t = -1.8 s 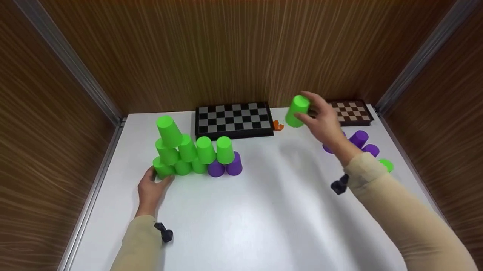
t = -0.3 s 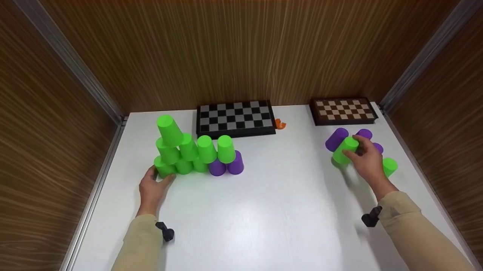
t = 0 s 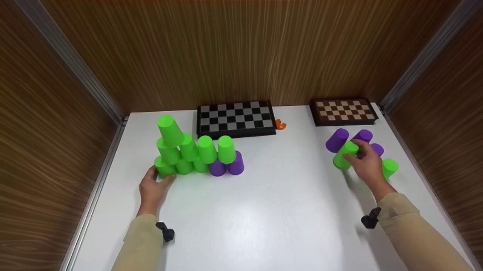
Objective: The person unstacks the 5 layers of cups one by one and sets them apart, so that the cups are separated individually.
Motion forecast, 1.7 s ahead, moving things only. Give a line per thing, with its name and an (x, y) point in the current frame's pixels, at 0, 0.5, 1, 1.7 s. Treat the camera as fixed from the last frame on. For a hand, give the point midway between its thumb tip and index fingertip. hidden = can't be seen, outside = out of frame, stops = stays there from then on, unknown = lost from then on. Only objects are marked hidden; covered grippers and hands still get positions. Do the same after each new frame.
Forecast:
right hand: (353, 145) (353, 148) (353, 145) (350, 117)

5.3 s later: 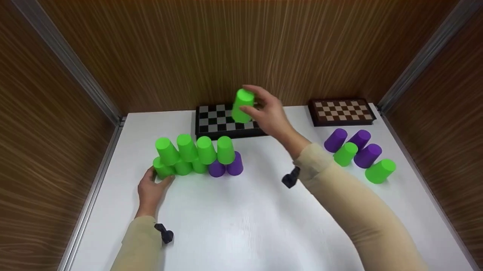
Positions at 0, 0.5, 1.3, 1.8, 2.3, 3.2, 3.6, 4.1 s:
green plastic cup: (242, 106) (287, 119) (333, 154) (348, 169) (354, 170) stops
right hand: (246, 96) (293, 109) (340, 144) (357, 159) (363, 160) (363, 160) (364, 158) (365, 143)

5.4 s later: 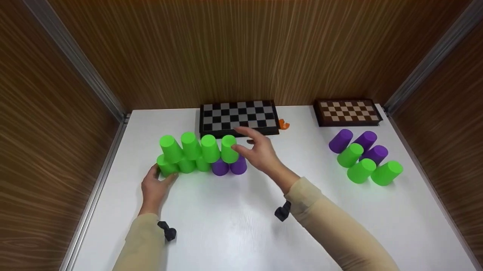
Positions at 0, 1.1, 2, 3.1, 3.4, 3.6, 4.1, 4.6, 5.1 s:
green plastic cup: (229, 149) (230, 148) (301, 131) (316, 143) (316, 142) (317, 141) stops
right hand: (238, 136) (234, 140) (307, 122) (324, 135) (324, 133) (324, 133) (325, 123) (285, 116) (234, 129)

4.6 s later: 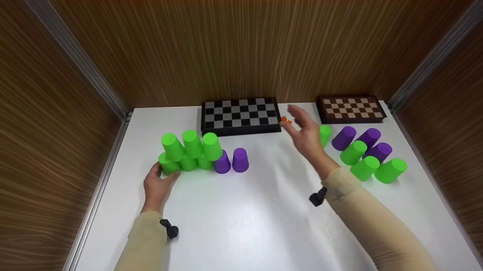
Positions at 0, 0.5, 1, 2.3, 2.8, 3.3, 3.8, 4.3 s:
green plastic cup: (212, 146) (212, 146) (212, 146) (249, 132) (299, 137) (321, 147) (326, 152) (326, 151)
right hand: (288, 113) (236, 126) (216, 137) (255, 123) (307, 128) (330, 137) (333, 143) (334, 143)

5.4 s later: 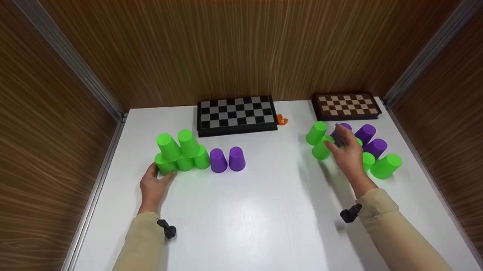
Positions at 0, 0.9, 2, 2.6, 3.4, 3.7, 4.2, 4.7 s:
green plastic cup: (189, 143) (189, 143) (188, 143) (205, 135) (283, 134) (304, 141) (325, 159) (331, 165)
right hand: (334, 131) (237, 122) (189, 134) (208, 126) (290, 125) (312, 133) (333, 150) (339, 156)

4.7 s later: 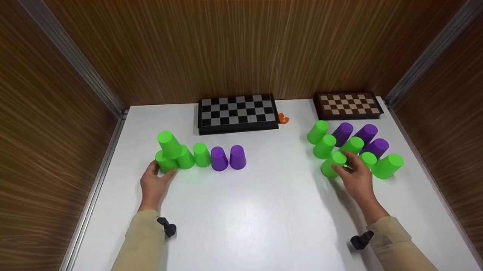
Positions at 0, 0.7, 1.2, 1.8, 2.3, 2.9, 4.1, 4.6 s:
green plastic cup: (169, 145) (169, 145) (169, 145) (169, 145) (169, 145) (169, 145) (224, 121) (268, 119)
right hand: (341, 156) (342, 156) (348, 149) (319, 114) (225, 111) (171, 130) (228, 112) (274, 110)

